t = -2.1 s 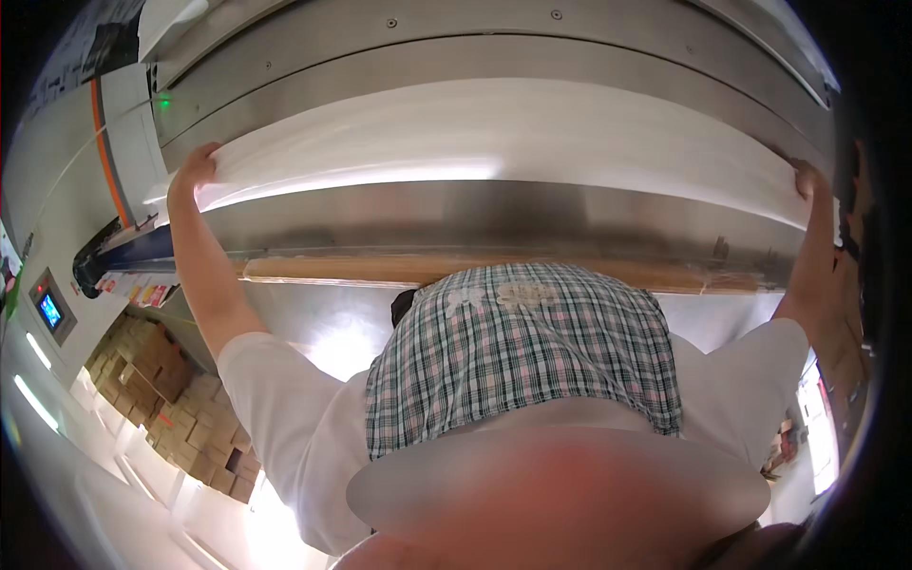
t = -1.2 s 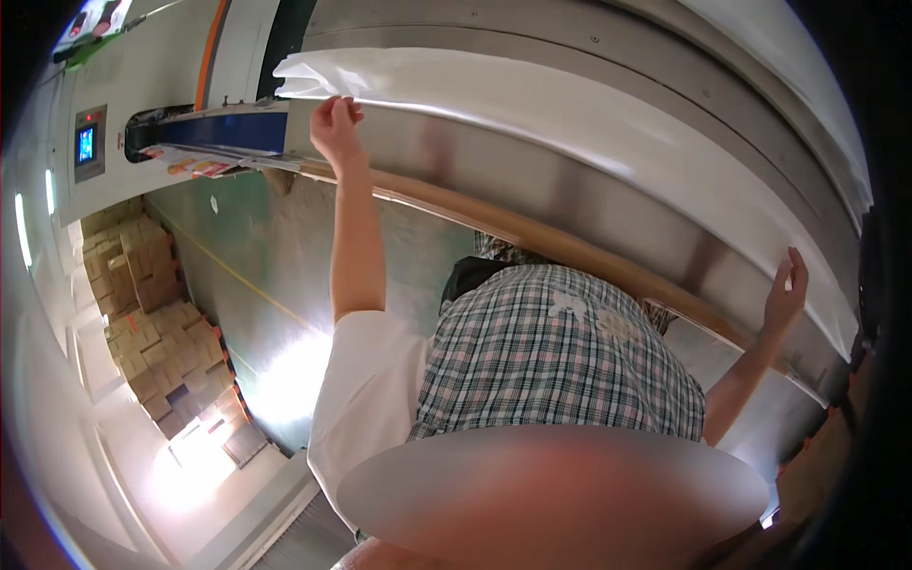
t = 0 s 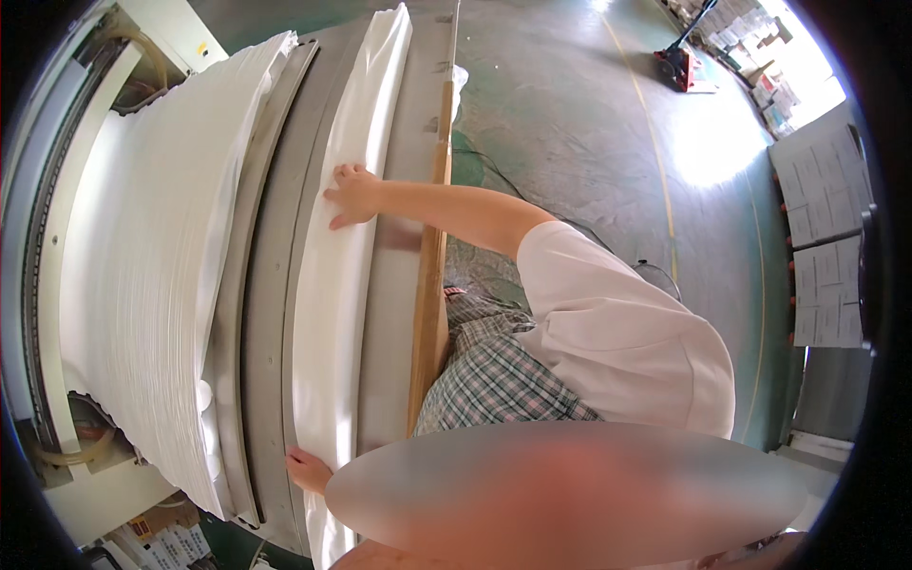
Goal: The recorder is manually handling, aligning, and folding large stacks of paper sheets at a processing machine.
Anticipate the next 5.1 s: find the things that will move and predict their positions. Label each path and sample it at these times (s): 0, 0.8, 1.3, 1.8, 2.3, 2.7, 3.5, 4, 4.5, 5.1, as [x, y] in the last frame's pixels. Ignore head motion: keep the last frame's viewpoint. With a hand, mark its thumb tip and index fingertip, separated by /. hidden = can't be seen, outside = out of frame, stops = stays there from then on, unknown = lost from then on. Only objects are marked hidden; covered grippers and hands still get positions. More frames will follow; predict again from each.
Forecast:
long white tissue paper bundle: [332, 292] [353, 414] [354, 413] [334, 504] outside outside stops
long white tissue paper bundle: hidden hidden hidden hidden hidden hidden hidden hidden [207, 406] [210, 346]
left hand: [290, 448]/[297, 452] [329, 483]/[327, 481] [346, 393]/[336, 387] [376, 447]/[371, 435] [278, 465]/[279, 461] [230, 505]/[230, 507] [212, 515]/[213, 511] [215, 484]/[216, 490] [239, 450]/[206, 444] [247, 474]/[213, 464]
right hand: [335, 228]/[332, 196] [335, 176]/[331, 166] [350, 316]/[351, 320] [343, 265]/[341, 242] [364, 283]/[346, 245] [395, 247]/[363, 205] [405, 244]/[356, 196] [404, 243]/[358, 197] [238, 330]/[221, 327] [205, 293]/[200, 271]

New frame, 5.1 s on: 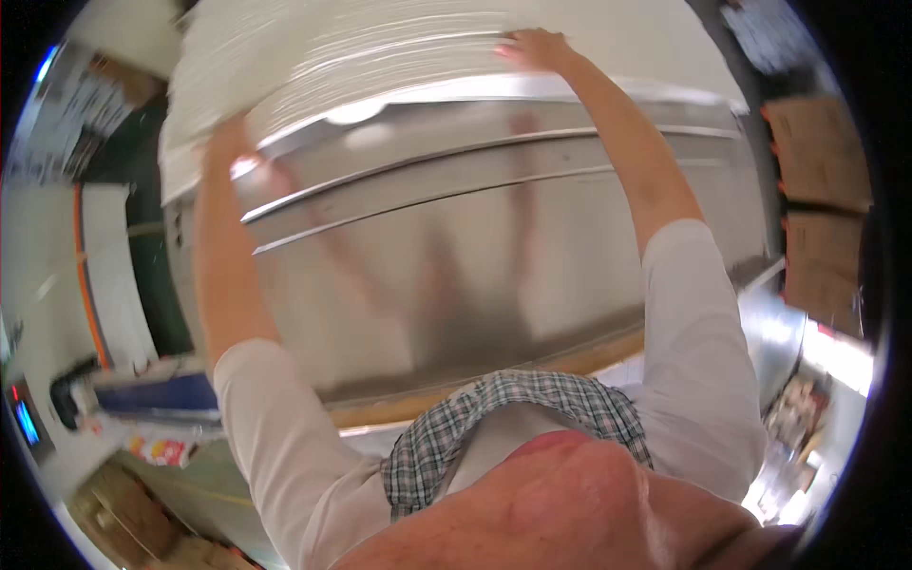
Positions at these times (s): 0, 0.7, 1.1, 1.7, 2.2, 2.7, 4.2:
long white tissue paper bundle: [420, 68] [545, 76] [540, 73] [582, 255] [562, 324] [537, 262] [603, 238]
left hand: [254, 163]/[243, 112] [212, 201]/[205, 150] [185, 184]/[174, 149] [217, 341]/[191, 317] [264, 389]/[244, 359] [250, 318]/[258, 296] [157, 297]/[155, 289]
right hand: [493, 53]/[507, 37] [722, 118]/[708, 87] [716, 96]/[720, 74] [756, 206]/[760, 184] [746, 260]/[743, 238] [741, 201]/[722, 189] [572, 276]/[577, 261]

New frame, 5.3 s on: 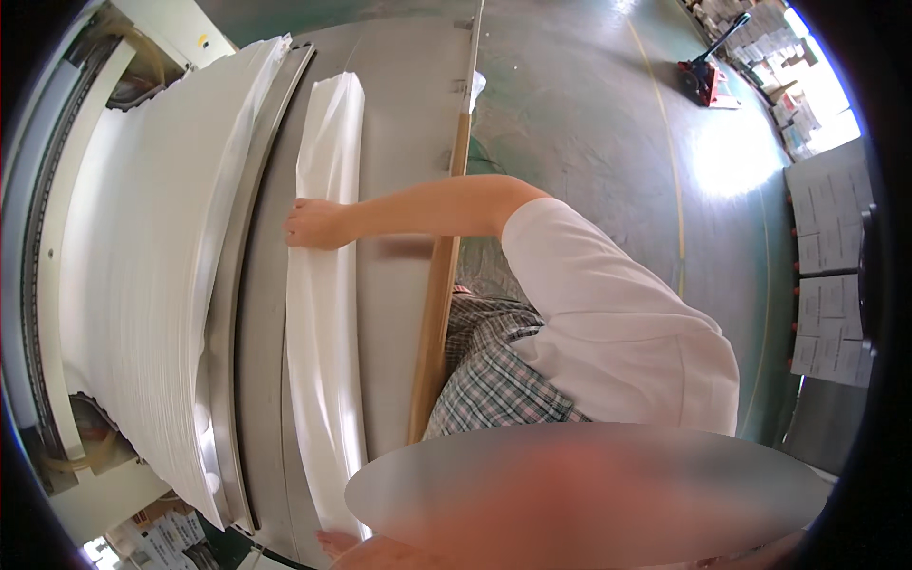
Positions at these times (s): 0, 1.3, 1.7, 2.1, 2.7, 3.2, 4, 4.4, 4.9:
long white tissue paper bundle: [322, 321] [365, 339] [386, 365] [400, 468] [392, 562] outside stops
left hand: [316, 516]/[322, 517] [342, 533]/[345, 536] [361, 549]/[357, 555] [386, 555]/[374, 553] [386, 528]/[374, 532] [304, 562]/[295, 560] [211, 529]/[208, 520] [219, 529]/[220, 524] [230, 469]/[196, 457]
right hand: [309, 239]/[303, 239] [340, 97]/[342, 94] [360, 126]/[354, 129] [385, 246]/[365, 250] [383, 443]/[376, 436] [300, 402]/[301, 393] [310, 407]/[314, 403] [309, 409]/[312, 404] [280, 412]/[283, 406]

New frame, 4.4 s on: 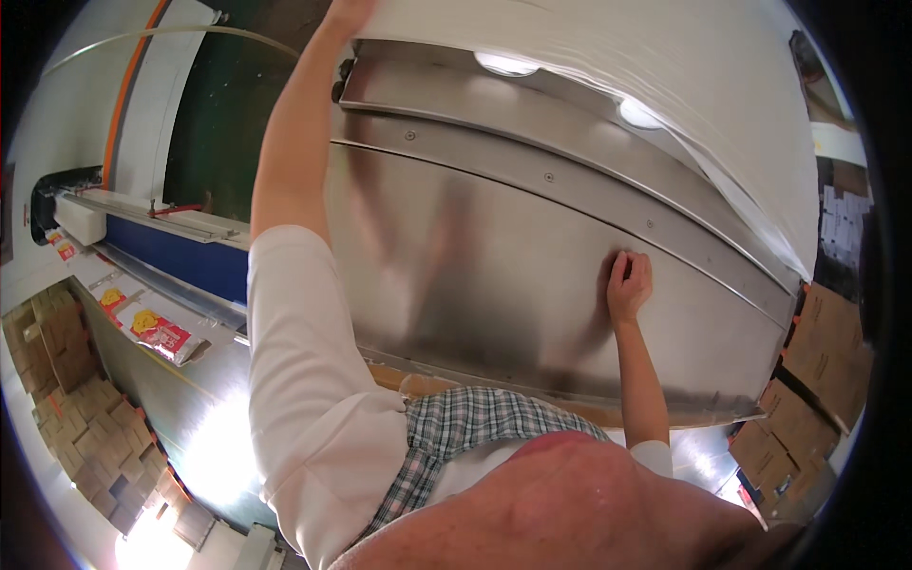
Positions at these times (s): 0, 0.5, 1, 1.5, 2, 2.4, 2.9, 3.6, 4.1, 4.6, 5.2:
long white tissue paper bundle: hidden [598, 55] [614, 80] [700, 155] [712, 164] [739, 179] [705, 306] [632, 361] [632, 311] [662, 327] [633, 303]
left hand: outside [534, 71]/[548, 16] [515, 84]/[529, 25] [427, 78]/[438, 13] [353, 76]/[370, 19] [348, 27]/outside [346, 187]/[347, 132] [336, 316]/[337, 261] [400, 222]/[416, 202] [612, 361]/[627, 350] [430, 252]/[415, 234]
right hand: [624, 255]/[627, 259] [636, 226]/[638, 228] [623, 73]/[634, 70] [762, 224]/[768, 191] [789, 262]/[797, 233] [808, 270]/[821, 257] [786, 354]/[797, 341] [749, 387]/[754, 370] [767, 350]/[760, 336] [701, 323]/[707, 307] [606, 323]/[607, 327]

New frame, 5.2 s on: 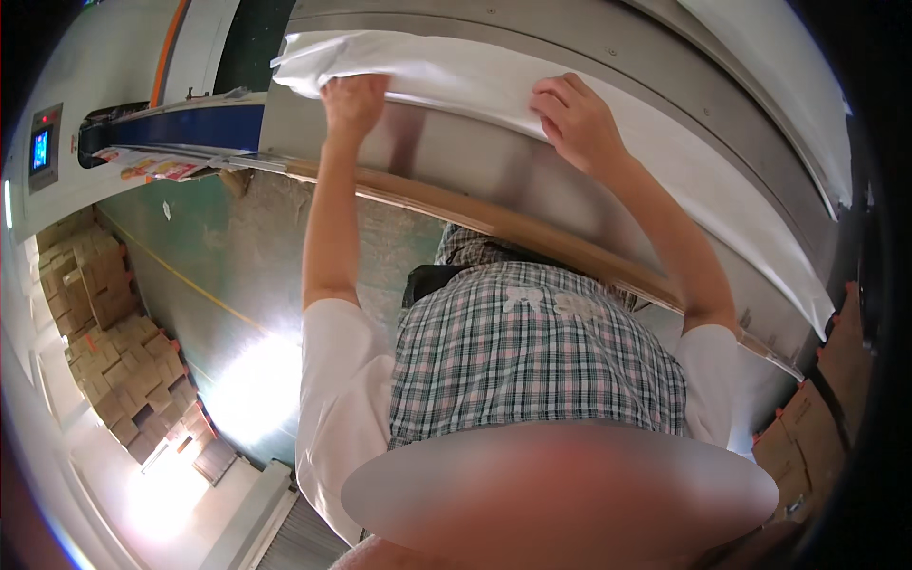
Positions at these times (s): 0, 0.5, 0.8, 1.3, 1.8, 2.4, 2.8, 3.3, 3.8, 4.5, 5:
long white tissue paper bundle: [598, 121] [562, 107] [583, 117] [624, 165] [676, 179] [668, 175] [573, 149] [619, 166] [453, 143] [270, 139] [123, 95]
left hand: [382, 81]/[372, 71] [304, 29]/[297, 24] [448, 36]/[436, 42] [300, 84]/[292, 88] [381, 80]/[363, 76] [379, 82]/[361, 80] [374, 82]/[359, 82] [347, 90]/[332, 85] [367, 141]/[355, 123] [428, 171]/[416, 148] [385, 59]/[384, 45]
right hand: [546, 112]/[542, 107] [505, 109]/[485, 95] [545, 121]/[537, 105] [763, 232]/[767, 219] [807, 287]/[814, 279] [806, 280]/[809, 275] [815, 282]/[817, 275] [795, 239]/[793, 241] [723, 242]/[715, 222] [500, 155]/[510, 154] [601, 67]/[605, 67]

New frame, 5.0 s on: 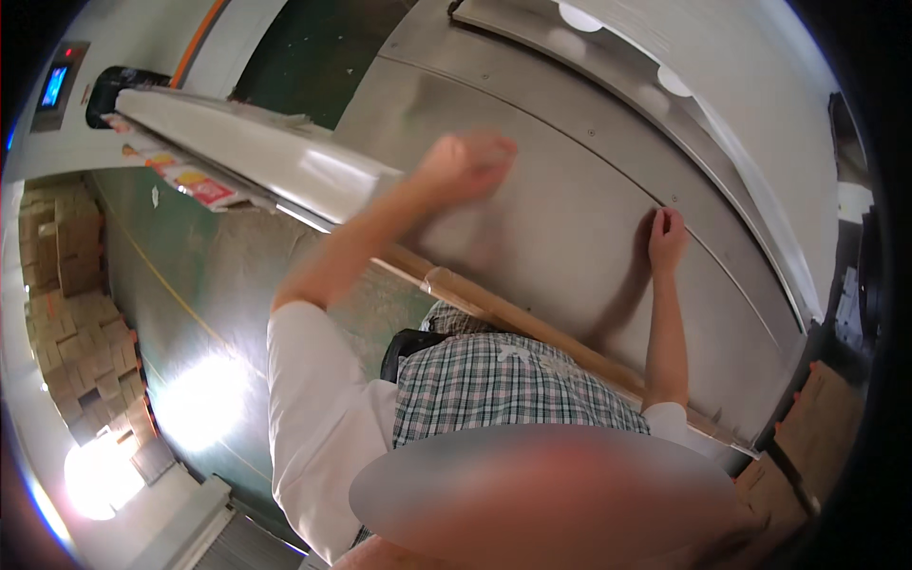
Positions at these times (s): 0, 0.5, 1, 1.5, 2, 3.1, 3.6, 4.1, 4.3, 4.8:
long white tissue paper bundle: hidden hidden hidden [627, 42] [640, 69] [741, 202] [743, 212] [730, 263] [705, 278] [680, 276]
left hand: [506, 167]/[508, 150] outside outside [599, 26]/[590, 8] [570, 59]/[589, 26] [436, 42]/[463, 2] [429, 33]/outside [460, 58]/[480, 23] [445, 100]/[463, 66] [397, 128]/[413, 93]
right hand: [660, 209]/[662, 208] [655, 226]/[656, 225] [660, 229]/[661, 228] [653, 222]/[655, 221] [604, 46]/[613, 35] [802, 314]/[809, 280] [809, 316]/[822, 304] [800, 368]/[813, 357] [778, 379]/[792, 368] [770, 381]/[780, 365]

